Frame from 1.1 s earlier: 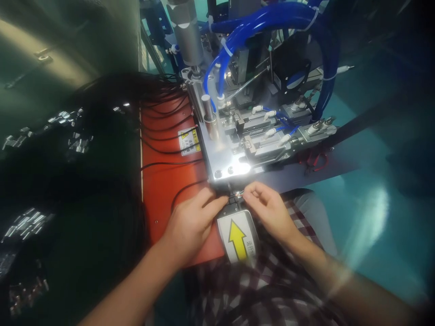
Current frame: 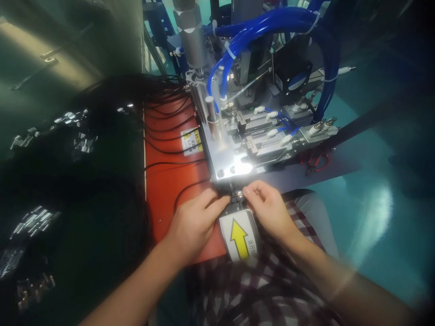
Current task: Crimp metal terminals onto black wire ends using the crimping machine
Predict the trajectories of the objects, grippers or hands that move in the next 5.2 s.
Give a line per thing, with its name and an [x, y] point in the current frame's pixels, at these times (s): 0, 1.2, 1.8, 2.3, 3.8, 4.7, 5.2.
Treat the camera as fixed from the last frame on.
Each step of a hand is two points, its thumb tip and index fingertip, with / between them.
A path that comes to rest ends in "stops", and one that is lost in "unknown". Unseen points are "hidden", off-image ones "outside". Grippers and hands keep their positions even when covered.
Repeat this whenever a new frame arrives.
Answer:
black cable with stripped end: [223, 197] [225, 200] [211, 217] [208, 212] stops
left hand: [216, 206]/[228, 200] [216, 208]/[228, 201] [201, 222]/[205, 212] [180, 216]/[195, 209] [188, 227]/[201, 209] [188, 227]/[202, 209] [193, 224]/[205, 208]
right hand: [243, 188]/[248, 199] [243, 190]/[246, 200] [244, 191]/[247, 201] [245, 191]/[248, 202] [248, 194]/[251, 204] [253, 200]/[242, 199] [294, 221]/[283, 206]

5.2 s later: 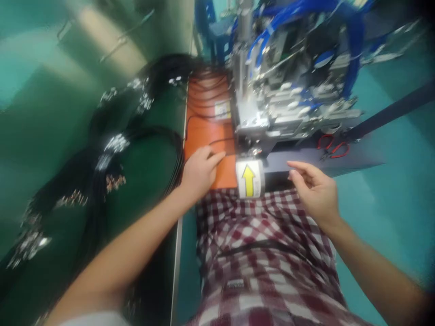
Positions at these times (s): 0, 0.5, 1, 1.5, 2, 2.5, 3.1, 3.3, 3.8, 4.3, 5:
black cable with stripped end: [228, 154] [224, 156] [222, 140] [221, 138] [221, 139] [221, 139] [214, 140] [209, 139] stops
black cable with stripped end: hidden hidden hidden [221, 255] [210, 243] [216, 244] [217, 244] [218, 247] [231, 231] [178, 233] [188, 168]
left hand: [214, 162]/[224, 157] [211, 161]/[222, 156] [209, 146]/[219, 144] [205, 145]/[216, 140] [205, 145]/[218, 138] [206, 142]/[218, 137] [200, 163]/[198, 162] [202, 169]/[202, 174] [173, 213]/[164, 200] [159, 198]/[150, 208] [151, 198]/[146, 207]
right hand: [292, 173]/[287, 165] [275, 221]/[270, 224] [272, 225]/[265, 227] [232, 223]/[231, 235] [216, 263]/[206, 259] [225, 260]/[222, 254] [229, 263]/[227, 256] [226, 264]/[224, 256] [233, 236]/[235, 235] [185, 232]/[183, 231] [190, 183]/[192, 193]

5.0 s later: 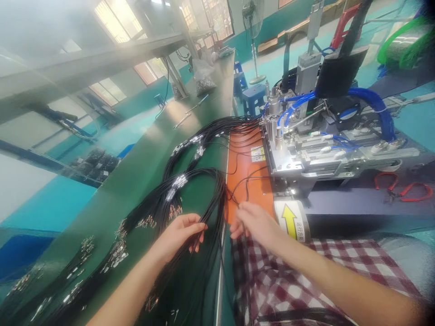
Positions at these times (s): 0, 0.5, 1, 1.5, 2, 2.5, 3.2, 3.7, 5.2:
black cable with stripped end: [235, 201] [268, 235] [280, 230] [289, 210] [288, 206] [287, 206] [282, 201] [282, 200] [288, 208]
left hand: [209, 224]/[203, 231] [254, 231]/[262, 214] [285, 237]/[290, 226] [296, 209]/[299, 217] [292, 205]/[291, 208] [289, 203]/[288, 207] [286, 194]/[286, 203] [285, 194]/[284, 201] [289, 201]/[287, 207]
right hand: [237, 215]/[239, 224] [275, 245]/[269, 249] [296, 230]/[293, 234] [299, 204]/[299, 208] [303, 197]/[302, 203] [299, 196]/[297, 200] [294, 197]/[289, 194] [292, 198]/[289, 194] [293, 206]/[297, 214]

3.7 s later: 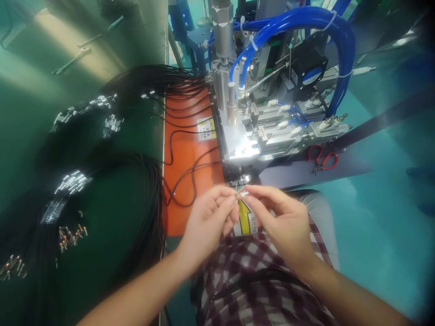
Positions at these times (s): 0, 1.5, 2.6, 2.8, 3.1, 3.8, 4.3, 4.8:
black cable with stripped end: [235, 197] [243, 210] [233, 197] [233, 197] [235, 200] [234, 197] [235, 201] [240, 205]
left hand: [240, 195]/[239, 203] [246, 208]/[242, 214] [234, 194]/[236, 200] [234, 194]/[235, 198] [239, 197]/[238, 201] [235, 196]/[233, 199] [235, 199]/[234, 201] [243, 204]/[244, 205]
right hand: [248, 198]/[244, 191] [250, 212]/[254, 222] [240, 193]/[244, 203] [240, 194]/[244, 204] [240, 195]/[243, 203] [243, 190]/[245, 204] [239, 198]/[245, 210] [246, 203]/[254, 214]

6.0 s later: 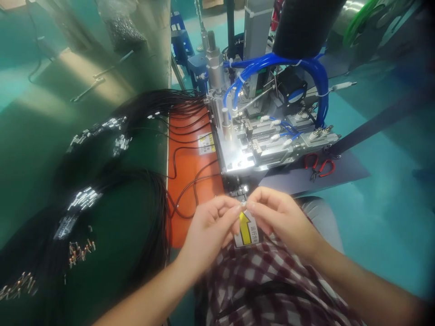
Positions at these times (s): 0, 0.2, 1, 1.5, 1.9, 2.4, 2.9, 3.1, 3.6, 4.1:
black cable with stripped end: [240, 207] [245, 203] [242, 211] [241, 207] [241, 207] [242, 209] [244, 211] [243, 209] [235, 204] [234, 197]
left hand: [245, 203]/[244, 214] [248, 199]/[245, 210] [250, 212]/[251, 223] [245, 204]/[243, 216] [244, 204]/[242, 216] [244, 206]/[243, 217] [250, 212]/[251, 221] [248, 207]/[247, 217] [244, 205]/[245, 211] [237, 196]/[239, 204]
right hand: [245, 203]/[254, 214] [251, 200]/[258, 208] [249, 203]/[254, 215] [248, 210]/[249, 211] [247, 207]/[248, 211] [254, 210]/[251, 214] [252, 205]/[255, 213] [248, 202]/[253, 212] [245, 195]/[248, 205] [243, 191]/[246, 201]

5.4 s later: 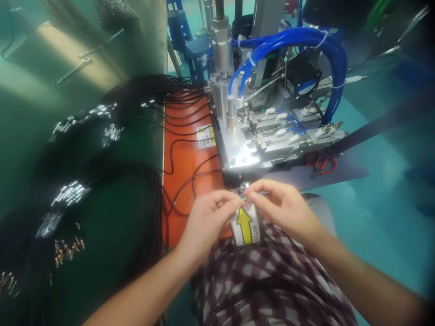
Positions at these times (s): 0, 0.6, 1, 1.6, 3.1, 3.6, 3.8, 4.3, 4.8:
black cable with stripped end: [239, 200] [239, 202] [237, 200] [238, 201] [240, 203] [240, 200] [236, 194] [238, 187] [240, 186]
left hand: [243, 200]/[242, 211] [244, 204]/[241, 216] [239, 200]/[238, 211] [240, 198]/[238, 212] [243, 202]/[240, 214] [248, 203]/[245, 206] [236, 200]/[238, 199] [233, 190]/[239, 192] [230, 191]/[239, 190]
right hand: [246, 195]/[248, 204] [244, 199]/[246, 206] [247, 196]/[251, 206] [243, 202]/[246, 206] [248, 195]/[254, 209] [252, 191]/[255, 202] [252, 184]/[257, 195] [252, 179]/[258, 189] [252, 180]/[256, 189]

